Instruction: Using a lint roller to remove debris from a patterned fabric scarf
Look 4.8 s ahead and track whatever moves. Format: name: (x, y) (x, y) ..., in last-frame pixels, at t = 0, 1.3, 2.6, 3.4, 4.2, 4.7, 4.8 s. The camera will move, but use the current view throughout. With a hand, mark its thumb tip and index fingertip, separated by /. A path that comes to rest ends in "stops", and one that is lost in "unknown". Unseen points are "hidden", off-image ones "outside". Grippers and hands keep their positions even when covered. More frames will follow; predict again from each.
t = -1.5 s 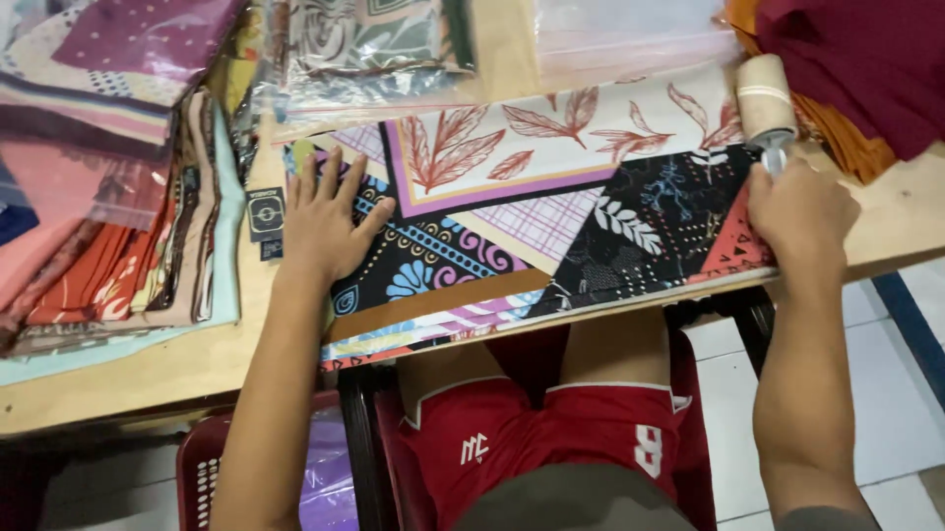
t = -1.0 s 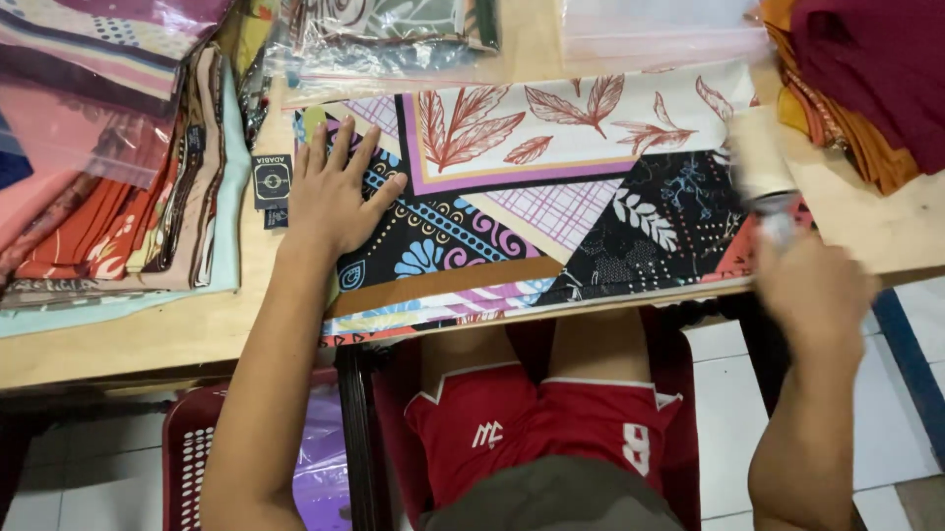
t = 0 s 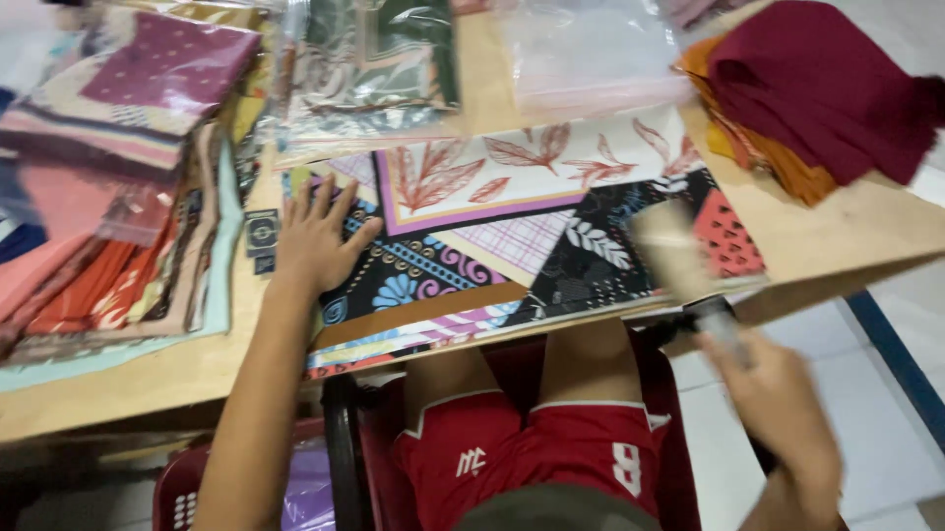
lint roller with white handle: (675, 254) (532, 270) (260, 246) (336, 179) (337, 189) (460, 217) (429, 228)
left hand: (378, 221)/(354, 181) (545, 336)/(541, 348) (286, 302)/(272, 317) (352, 243)/(350, 251) (357, 251)/(342, 247) (460, 278)/(445, 287) (433, 290)/(414, 294)
right hand: (707, 338)/(713, 363) (649, 235)/(659, 217) (607, 239)/(627, 200) (634, 131)/(651, 99) (638, 125)/(651, 98) (647, 124)/(654, 99) (646, 123)/(653, 99)

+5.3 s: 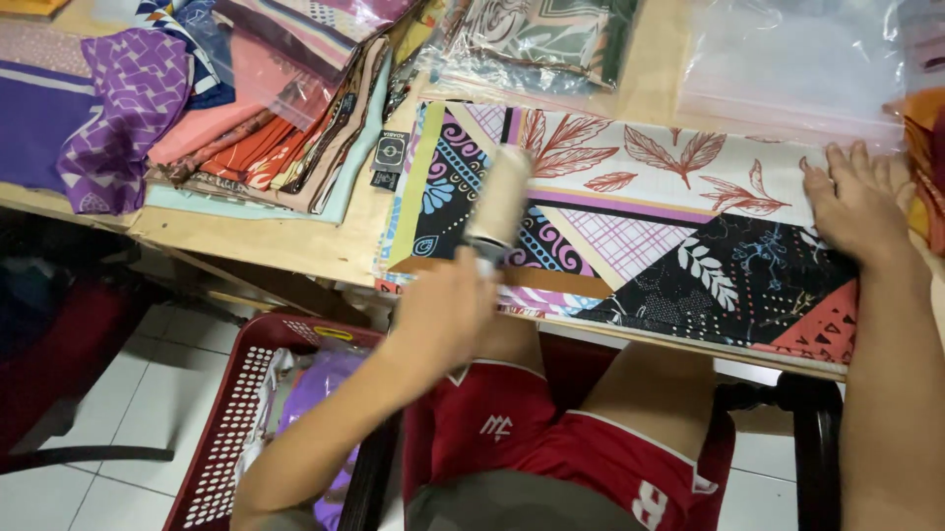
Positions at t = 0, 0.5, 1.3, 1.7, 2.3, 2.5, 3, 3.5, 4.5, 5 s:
lint roller with white handle: (499, 199) (348, 215) (403, 195) (449, 200) (417, 249) (423, 230) (435, 282) (487, 294) (612, 273) (672, 324)
left hand: (489, 282)/(474, 287) (364, 273)/(337, 289) (416, 289)/(410, 305) (495, 295)/(509, 269) (423, 168)/(435, 146) (425, 167)/(435, 143) (427, 166)/(435, 143) (433, 165)/(438, 142) (436, 175)/(439, 139) (431, 175)/(437, 139)
right hand: (811, 167)/(832, 143) (809, 166)/(831, 143) (759, 190)/(740, 191) (509, 296)/(493, 279) (492, 265)/(479, 242) (499, 255)/(488, 230) (520, 283)/(501, 266) (563, 294)/(550, 272) (713, 297)/(686, 272) (767, 320)/(740, 302)

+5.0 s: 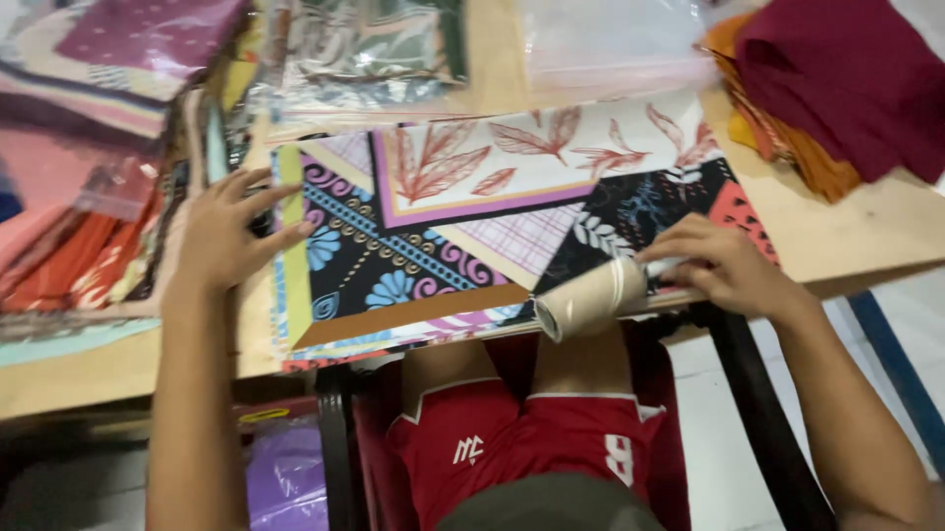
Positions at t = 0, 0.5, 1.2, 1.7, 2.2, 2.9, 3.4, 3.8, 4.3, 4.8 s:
lint roller with white handle: (592, 298) (718, 267) (737, 195) (709, 116) (683, 108) (613, 96) (528, 103) (444, 127) (327, 136) (291, 85)
left hand: (306, 229)/(299, 188) (307, 230)/(302, 191) (307, 230)/(300, 190) (304, 233)/(300, 192) (307, 236)/(300, 193) (307, 235)/(299, 191) (306, 231)/(291, 179) (307, 229)/(244, 155) (304, 231)/(235, 155) (269, 192)/(215, 156)
right hand: (668, 268)/(641, 260) (803, 265)/(782, 240) (766, 263)/(785, 257) (736, 181)/(753, 167) (752, 112)/(735, 86) (680, 107)/(665, 79) (597, 108)/(576, 89) (519, 131)/(493, 109) (394, 134)/(382, 116) (333, 153)/(337, 152)

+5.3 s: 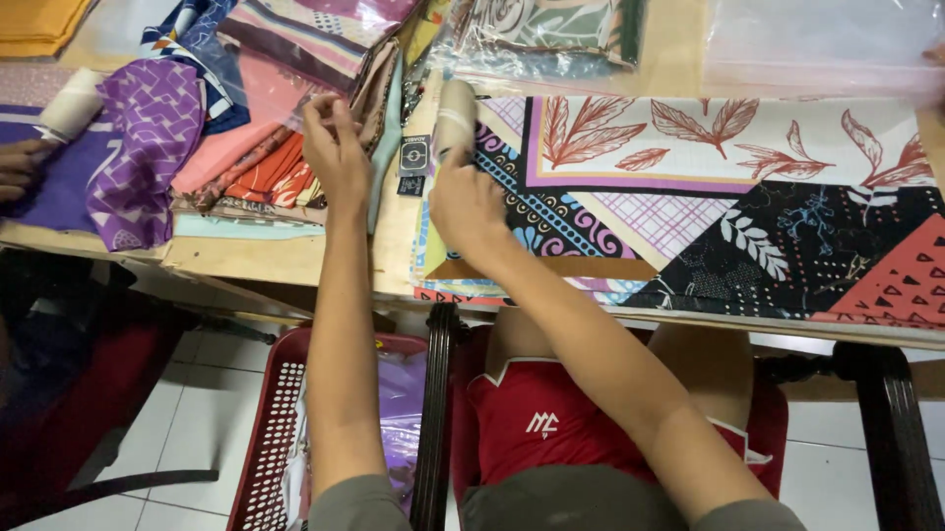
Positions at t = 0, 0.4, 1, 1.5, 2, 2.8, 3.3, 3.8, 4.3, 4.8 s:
lint roller with white handle: (455, 121) (447, 163) (461, 296) (560, 248) outside outside (664, 159) (678, 159) outside (802, 267)
left hand: (335, 102)/(342, 102) (325, 106)/(334, 104) (330, 114)/(340, 113) (466, 223)/(470, 166) (458, 238)/(468, 168) (461, 227)/(466, 165) (467, 224)/(464, 163) (482, 211)/(478, 152) stops
right hand: (449, 183)/(465, 148) (453, 234)/(474, 195) (498, 380)/(504, 344) (569, 346)/(587, 321) outside outside (686, 242)/(695, 227) (694, 259)/(681, 241) outside (818, 366)/(851, 348)

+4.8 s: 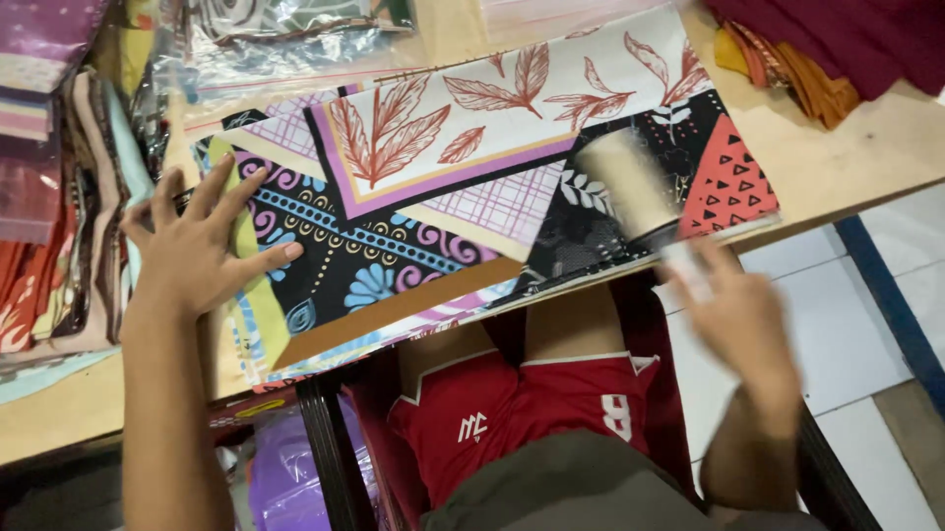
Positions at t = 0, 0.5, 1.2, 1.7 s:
lint roller with white handle: (631, 184) (441, 276) (741, 113) hidden
left hand: (293, 248)/(263, 175) (351, 300)/(318, 221) (367, 328)/(334, 249) (335, 281)/(315, 240)
right hand: (669, 275)/(690, 246) (516, 343)/(522, 318) (765, 195)/(775, 192) (624, 39)/(594, 15)

